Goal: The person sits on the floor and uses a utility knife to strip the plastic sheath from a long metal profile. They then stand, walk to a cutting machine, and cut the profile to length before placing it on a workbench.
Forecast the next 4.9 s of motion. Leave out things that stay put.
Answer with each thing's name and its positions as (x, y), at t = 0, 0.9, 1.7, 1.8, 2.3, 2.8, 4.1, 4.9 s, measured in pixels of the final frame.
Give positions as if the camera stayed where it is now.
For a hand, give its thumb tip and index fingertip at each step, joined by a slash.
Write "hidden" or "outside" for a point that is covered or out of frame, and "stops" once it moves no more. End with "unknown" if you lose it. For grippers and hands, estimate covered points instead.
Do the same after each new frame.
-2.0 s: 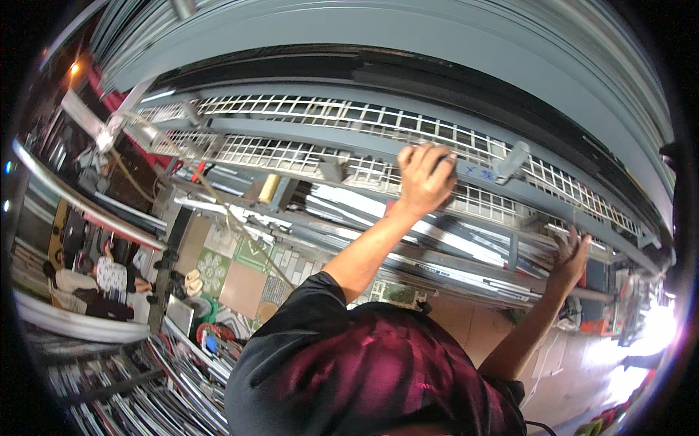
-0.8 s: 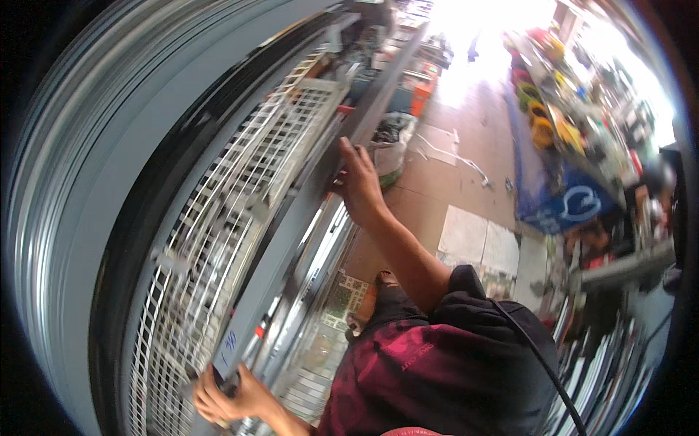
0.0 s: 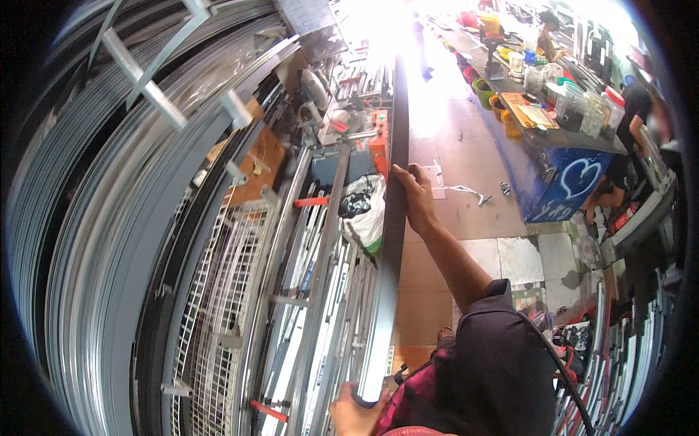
dark gray-brown metal profile: (395, 207) (401, 157) (391, 117) (387, 109) (372, 107) (379, 114) (382, 102) (381, 99)
long gray profile with blue-white film: hidden hidden (395, 104) (390, 99) (374, 100) (385, 130) (387, 121) (383, 115)
left hand: (380, 388)/(367, 390) (414, 263)/(401, 269) (399, 175)/(392, 181) (397, 171)/(389, 178) (383, 158)/(379, 166) (384, 137)/(379, 144) (387, 124)/(381, 128) (381, 115)/(376, 123)
right hand: (396, 167)/(394, 173) (410, 194)/(406, 200) (393, 113)/(386, 124) (389, 110)/(383, 121) (378, 107)/(373, 119) (377, 133)/(379, 134) (358, 140)/(351, 140) (362, 142)/(353, 146)

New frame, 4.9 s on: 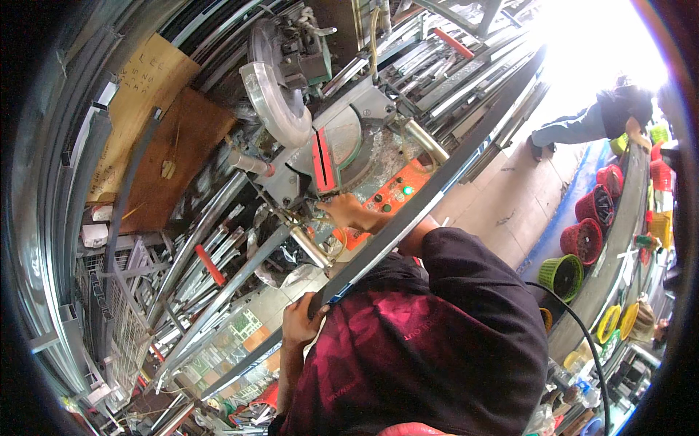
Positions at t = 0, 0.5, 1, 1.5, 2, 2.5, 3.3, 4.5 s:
dark gray-brown metal profile: (410, 216) (430, 210) (437, 191) (432, 171) (425, 182) (404, 174) (418, 178) (415, 211)
long gray profile with blue-white film: (344, 291) (350, 281) (363, 252) (380, 239) (398, 224) (417, 209) (359, 193) (340, 253)
left hand: (329, 306)/(318, 297) (334, 296)/(323, 286) (348, 270)/(335, 258) (355, 242)/(336, 232) (346, 255)/(327, 245) (332, 260)/(313, 254) (328, 298)/(309, 289) (327, 314)/(321, 309)
right hand: (332, 216)/(318, 205) (375, 207)/(369, 194) (413, 192)/(398, 191) (412, 186)/(393, 180) (399, 197)/(389, 190) (409, 195)/(397, 203) (402, 143)/(395, 145) (447, 211)/(428, 210)

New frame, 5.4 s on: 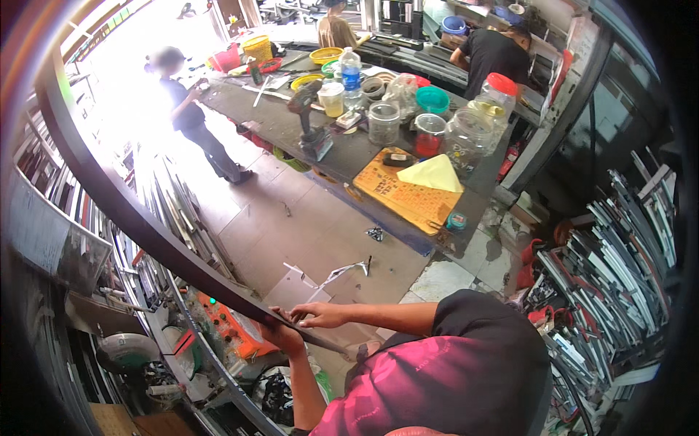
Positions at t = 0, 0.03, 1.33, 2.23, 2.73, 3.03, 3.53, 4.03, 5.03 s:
dark gray-brown metal profile: (197, 275) (199, 271) (365, 282) (328, 274) (362, 289) (382, 305) (416, 314) (384, 310) (307, 282)
left hand: (265, 314)/(276, 312) (270, 311)/(282, 309) (372, 283)/(376, 285) (342, 276)/(343, 275) (333, 266)/(338, 269) (356, 282)/(356, 284) (352, 279)/(353, 281) (355, 291)/(358, 294) (342, 288)/(336, 290)
right hand: (301, 325)/(290, 318) (308, 326)/(296, 316) (481, 343)/(486, 333) (477, 347)/(483, 340) (495, 355)/(503, 348) (465, 347)/(470, 340) (439, 325)/(442, 316) (480, 354)/(487, 339) (474, 351)/(475, 341)

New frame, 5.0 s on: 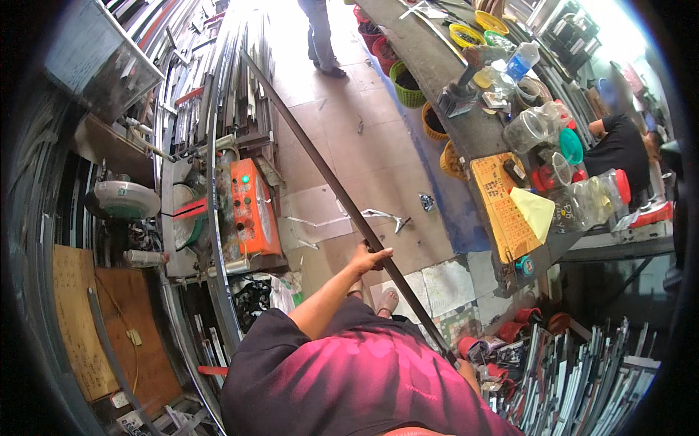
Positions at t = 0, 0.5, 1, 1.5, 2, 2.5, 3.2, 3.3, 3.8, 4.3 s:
dark gray-brown metal profile: (355, 216) (349, 194) (386, 243) (430, 304) (432, 340) (437, 346) (436, 342) (434, 338) (427, 298) (406, 254)
left hand: (391, 249)/(381, 244) (370, 207)/(358, 202) (401, 258)/(400, 255) (385, 188)/(391, 193) (365, 166)/(383, 186) (400, 246)/(405, 251) (397, 270)/(401, 278) (406, 282)/(407, 287) (390, 244)/(398, 252) (364, 197)/(371, 203)
right hand: (445, 370)/(452, 362) (433, 356)/(442, 351) (417, 314)/(426, 312) (438, 344)/(450, 342) (443, 386)/(449, 380) (452, 375)/(457, 368) (464, 396)/(469, 391) (450, 374)/(456, 370) (450, 331)/(454, 331) (479, 363)/(487, 373)

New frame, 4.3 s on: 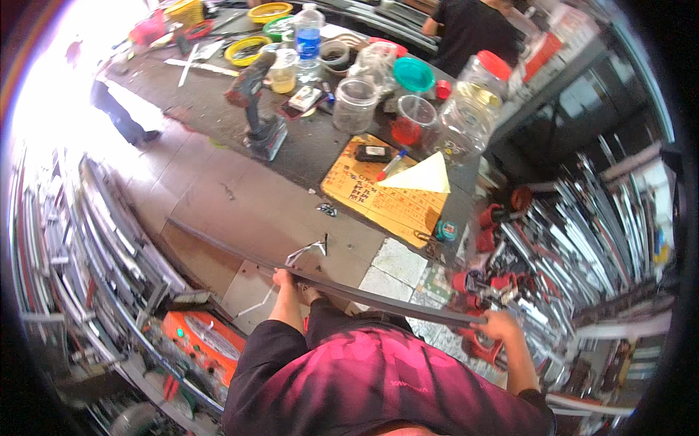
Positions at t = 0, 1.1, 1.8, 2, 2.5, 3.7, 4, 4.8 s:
dark gray-brown metal profile: (339, 290) (331, 266) (353, 276) (334, 274) (327, 269) (411, 283) (392, 326) (339, 403)
left hand: (272, 263)/(282, 262) (367, 274)/(364, 255) (426, 297)/(419, 287) (427, 303)/(425, 296) (431, 308)/(433, 305) (451, 305)/(449, 309) (454, 372)/(417, 361) (444, 404)/(451, 384)
right hand: (472, 327)/(487, 324) (442, 295)/(437, 288) (437, 297)/(433, 293) (439, 305)/(435, 303) (439, 310)/(433, 303) (442, 329)/(437, 301) (448, 366)/(428, 353) (424, 419)/(380, 420)

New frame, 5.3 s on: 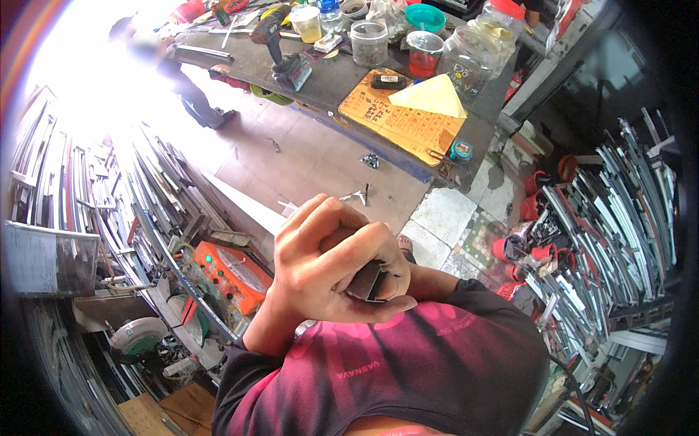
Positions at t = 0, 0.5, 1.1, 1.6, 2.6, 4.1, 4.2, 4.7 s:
dark gray-brown metal profile: (268, 218) (264, 193) (322, 140) (337, 154) (328, 182) (365, 212) (366, 210) (324, 194)
dark teal hand tool: hidden hidden hidden hidden outside (270, 8) (268, 9) outside
left hand: (406, 292)/(394, 231) (392, 242)/(364, 172) (423, 168)/(428, 143) (466, 179)/(454, 184) (247, 79)/(257, 87) (272, 20)/(265, 19) (271, 18)/(265, 19) (229, 0)/(234, 4)
right hand: (371, 299)/(326, 284) (441, 233)/(382, 205) (528, 150)/(512, 125) (456, 96)/(457, 93) (486, 188)/(484, 203) (491, 199)/(488, 215) (491, 196)/(486, 213) (490, 190)/(485, 209)

